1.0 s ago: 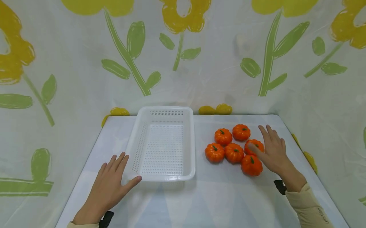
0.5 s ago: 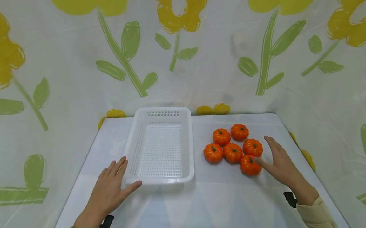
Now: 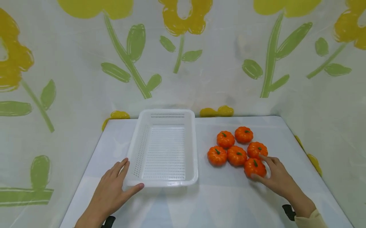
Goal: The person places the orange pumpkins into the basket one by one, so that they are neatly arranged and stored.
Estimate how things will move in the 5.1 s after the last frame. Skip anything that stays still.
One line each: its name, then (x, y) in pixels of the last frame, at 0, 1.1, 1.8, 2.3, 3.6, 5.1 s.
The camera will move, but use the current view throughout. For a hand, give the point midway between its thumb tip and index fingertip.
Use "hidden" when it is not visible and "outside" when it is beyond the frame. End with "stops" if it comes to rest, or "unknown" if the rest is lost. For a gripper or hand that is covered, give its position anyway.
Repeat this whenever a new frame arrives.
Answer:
small orange pumpkin: (254, 168) (254, 162) (231, 145) (199, 127) (152, 126) (154, 132)
right hand: (255, 166) (253, 162) (231, 146) (197, 127) (149, 126) (151, 128)

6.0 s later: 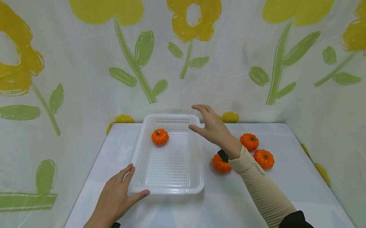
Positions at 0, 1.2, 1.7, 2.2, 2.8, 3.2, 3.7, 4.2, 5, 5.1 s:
small orange pumpkin: (264, 159) (264, 159) (263, 159) (264, 159) (266, 146) (244, 136) (220, 130) (201, 127) (185, 127) (185, 128)
right hand: (189, 117) (260, 149) (261, 157) (264, 158) (266, 145) (245, 136) (219, 130) (200, 128) (182, 129) (182, 129)

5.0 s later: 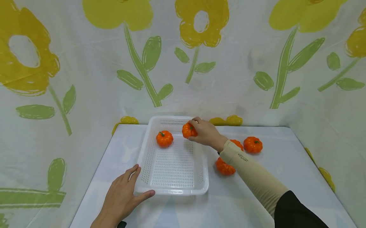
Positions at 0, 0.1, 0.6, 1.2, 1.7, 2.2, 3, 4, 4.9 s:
small orange pumpkin: (190, 130) (190, 131) (189, 138) (188, 141) stops
right hand: (187, 131) (187, 132) (185, 139) (185, 140) (182, 138) (185, 136) (221, 136) (248, 158) (247, 166)

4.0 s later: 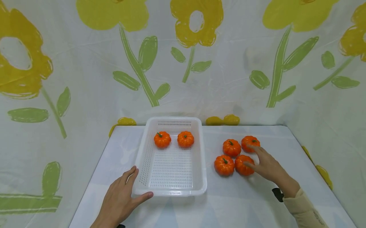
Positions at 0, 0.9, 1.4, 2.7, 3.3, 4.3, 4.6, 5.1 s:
small orange pumpkin: (245, 165) (245, 165) (246, 165) (225, 144) (199, 143) (166, 130) (163, 125) (155, 138)
right hand: (245, 156) (243, 165) (245, 165) (226, 145) (197, 144) (166, 131) (163, 125) (154, 137)

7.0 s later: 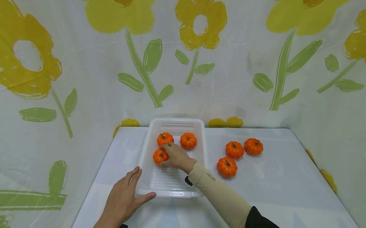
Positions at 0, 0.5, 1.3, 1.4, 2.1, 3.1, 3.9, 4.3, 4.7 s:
small orange pumpkin: (227, 167) (227, 167) (227, 167) (227, 167) (227, 167) (227, 167) (227, 167) (227, 162) (220, 154)
right hand: (159, 157) (160, 151) (192, 143) (199, 144) (219, 155) (225, 165) (226, 167) (226, 163) (220, 155)

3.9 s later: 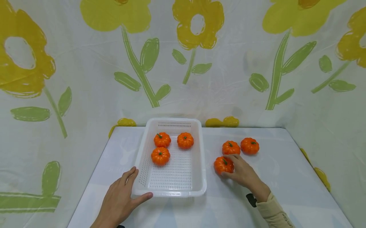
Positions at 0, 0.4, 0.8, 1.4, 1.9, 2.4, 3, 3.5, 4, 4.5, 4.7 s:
small orange pumpkin: (224, 166) (224, 161) (217, 153) (200, 144) (191, 144) (186, 147) (186, 152) (185, 155) stops
right hand: (223, 166) (223, 162) (217, 154) (198, 145) (189, 144) (184, 148) (183, 154) (181, 157) (181, 157) (179, 155) (180, 154)

